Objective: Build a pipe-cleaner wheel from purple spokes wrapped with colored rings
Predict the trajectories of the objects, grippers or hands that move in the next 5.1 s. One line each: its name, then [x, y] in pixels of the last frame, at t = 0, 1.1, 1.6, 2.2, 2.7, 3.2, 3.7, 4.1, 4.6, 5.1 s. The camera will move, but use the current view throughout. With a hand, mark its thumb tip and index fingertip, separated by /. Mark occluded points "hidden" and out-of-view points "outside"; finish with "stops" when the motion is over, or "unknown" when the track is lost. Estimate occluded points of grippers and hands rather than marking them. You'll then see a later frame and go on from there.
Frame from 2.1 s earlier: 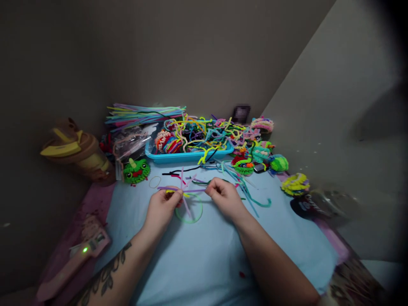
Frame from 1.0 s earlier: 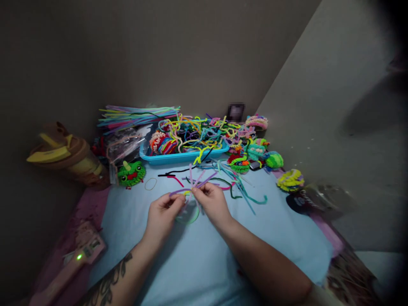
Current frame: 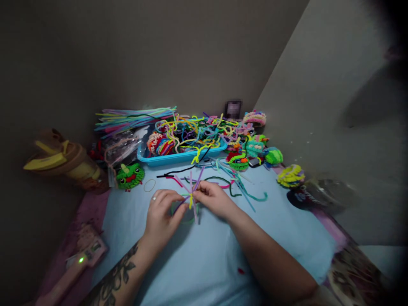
left hand: [185, 203]/[184, 201] [192, 206]/[189, 204] [191, 206]/[190, 209] [190, 204]/[190, 209] [188, 205]/[189, 208] [187, 201]/[186, 205] [190, 202]/[186, 207] [187, 198]/[183, 205] [186, 203]/[188, 199] [186, 201]/[187, 198]
right hand: [193, 194]/[195, 197] [194, 199]/[196, 204] [191, 204]/[194, 201] [190, 205]/[193, 196] [193, 196]/[193, 191] [184, 201]/[189, 199] [186, 200]/[192, 200] [185, 203]/[188, 201] [185, 204]/[186, 207] [182, 205]/[185, 202]

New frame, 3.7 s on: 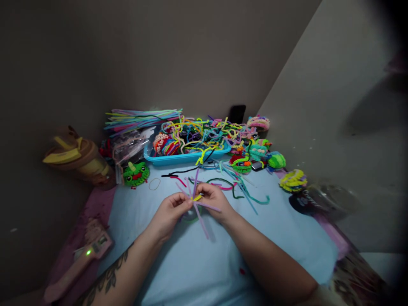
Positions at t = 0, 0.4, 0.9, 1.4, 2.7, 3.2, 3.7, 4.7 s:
purple pipe-cleaner spokes with yellow center: [194, 200] [192, 198] [190, 201] [191, 200] [197, 192] [192, 195] [202, 185] [188, 197]
left hand: [195, 200]/[191, 205] [192, 197]/[188, 203] [192, 201]/[193, 197] [192, 199]/[192, 197] [195, 201]/[193, 196] [195, 198]/[191, 208] [198, 204]/[193, 193] [187, 195]/[186, 193]
right hand: [191, 198]/[196, 198] [190, 201]/[193, 200] [190, 202]/[191, 205] [187, 203]/[190, 200] [197, 189]/[201, 195] [195, 191]/[199, 198] [204, 181]/[207, 189] [192, 196]/[190, 200]

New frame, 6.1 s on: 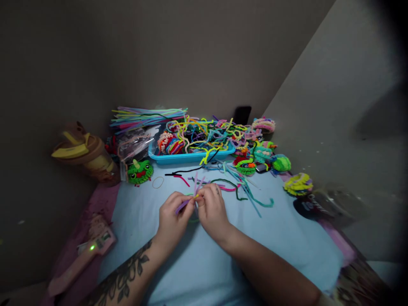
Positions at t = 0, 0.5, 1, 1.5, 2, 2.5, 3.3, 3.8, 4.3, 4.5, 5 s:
purple pipe-cleaner spokes with yellow center: [195, 198] [194, 195] [200, 199] [196, 202] [197, 202] [200, 208] [196, 203] [195, 200] [197, 204] [201, 196] [204, 195]
left hand: [193, 201]/[196, 202] [190, 201]/[193, 197] [195, 197]/[196, 193] [198, 201]/[194, 204] [191, 209]/[202, 209] [202, 205]/[197, 205] [190, 204]/[194, 206] [190, 202]/[194, 204] [194, 209]/[200, 208] [186, 195]/[188, 194] [191, 192]/[190, 191]
right hand: [199, 195]/[196, 200] [197, 194]/[197, 200] [202, 193]/[202, 200] [199, 197]/[198, 202] [197, 200]/[199, 206] [205, 205]/[200, 209] [197, 199]/[197, 206] [198, 200]/[196, 205] [193, 201]/[200, 208] [203, 195]/[204, 201] [200, 195]/[201, 190]

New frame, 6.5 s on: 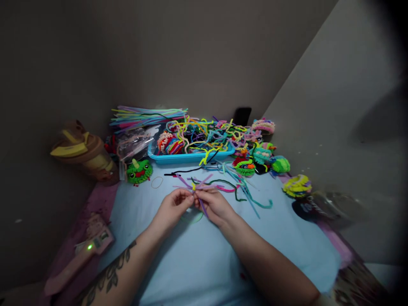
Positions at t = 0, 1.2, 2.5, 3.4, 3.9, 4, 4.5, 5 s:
purple pipe-cleaner spokes with yellow center: [194, 188] [197, 188] [196, 187] [195, 190] [196, 191] [197, 190] [190, 195] [193, 199]
left hand: [197, 197]/[194, 198] [198, 197]/[198, 205] [195, 197]/[193, 204] [194, 198]/[193, 207] [192, 197]/[190, 205] [194, 196]/[192, 198] [195, 197]/[190, 205] [197, 198]/[194, 209]
right hand: [194, 193]/[196, 194] [196, 186]/[196, 199] [196, 188]/[200, 193] [192, 191]/[195, 199] [200, 186]/[203, 191] [200, 186]/[204, 191] [196, 191]/[199, 196] [194, 195]/[196, 196]

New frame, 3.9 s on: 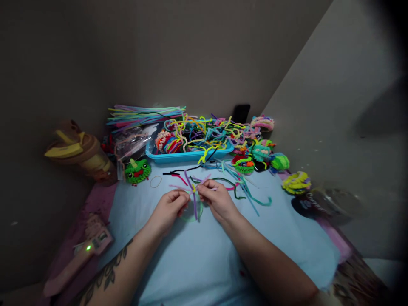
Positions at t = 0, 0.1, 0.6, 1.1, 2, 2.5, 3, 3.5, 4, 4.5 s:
purple pipe-cleaner spokes with yellow center: [194, 190] [196, 190] [189, 194] [191, 198] [193, 199] [187, 191] [198, 186] [203, 180] [204, 179] [198, 185]
left hand: [191, 196]/[189, 204] [192, 195]/[191, 197] [194, 197]/[189, 204] [195, 197]/[193, 209] [199, 199]/[201, 203] [189, 192]/[190, 194] [195, 200]/[192, 201] [192, 195]/[192, 192] [195, 198]/[193, 196] [183, 186]/[181, 191]
right hand: [198, 186]/[201, 190] [198, 185]/[203, 190] [194, 190]/[198, 195] [193, 194]/[194, 195] [195, 190]/[198, 194] [189, 199]/[187, 189] [196, 189]/[201, 192] [201, 183]/[204, 184] [203, 181]/[206, 185] [196, 189]/[200, 189]

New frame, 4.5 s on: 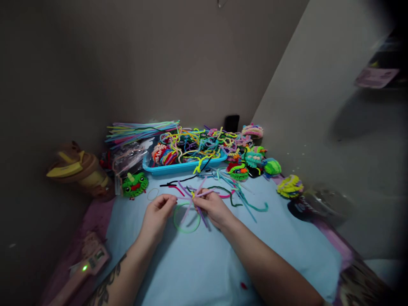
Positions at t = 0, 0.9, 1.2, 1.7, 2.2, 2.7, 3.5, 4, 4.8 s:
purple pipe-cleaner spokes with yellow center: [193, 196] [190, 199] [190, 199] [190, 198] [198, 191] [203, 189] [193, 199] [186, 204] [188, 207]
left hand: [179, 198]/[177, 202] [176, 199]/[170, 203] [176, 199]/[170, 204] [175, 196]/[171, 202] [183, 203]/[181, 212] [177, 198]/[181, 200] [183, 204]/[192, 203] [185, 202]/[184, 209] [188, 206]/[188, 210]
right hand: [191, 200]/[196, 199] [187, 199]/[188, 201] [186, 200]/[188, 201] [186, 199]/[188, 201] [195, 193]/[199, 197] [201, 190]/[204, 195] [201, 199]/[193, 195] [194, 202]/[188, 199] [189, 202]/[189, 202]

